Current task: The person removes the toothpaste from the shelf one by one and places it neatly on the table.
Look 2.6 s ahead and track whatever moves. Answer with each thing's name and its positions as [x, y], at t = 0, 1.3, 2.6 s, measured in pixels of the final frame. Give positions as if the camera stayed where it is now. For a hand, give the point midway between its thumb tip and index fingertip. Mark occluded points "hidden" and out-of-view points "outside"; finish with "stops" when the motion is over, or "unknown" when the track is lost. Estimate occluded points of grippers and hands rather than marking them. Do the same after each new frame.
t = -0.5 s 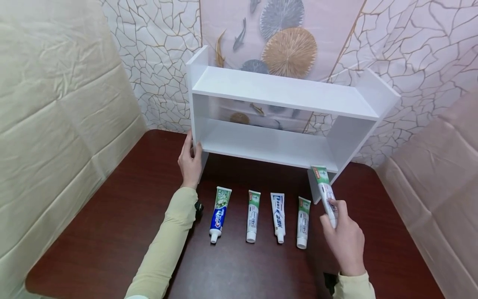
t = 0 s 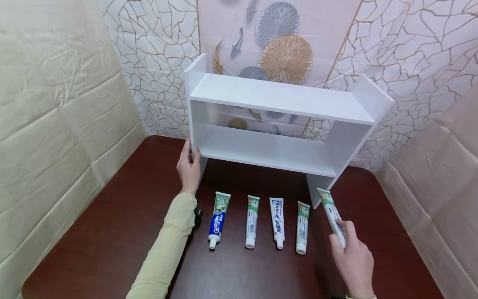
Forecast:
green and white toothpaste tube: [332, 216] [331, 231] [329, 232]
right hand: [340, 227] [337, 239] [333, 244]

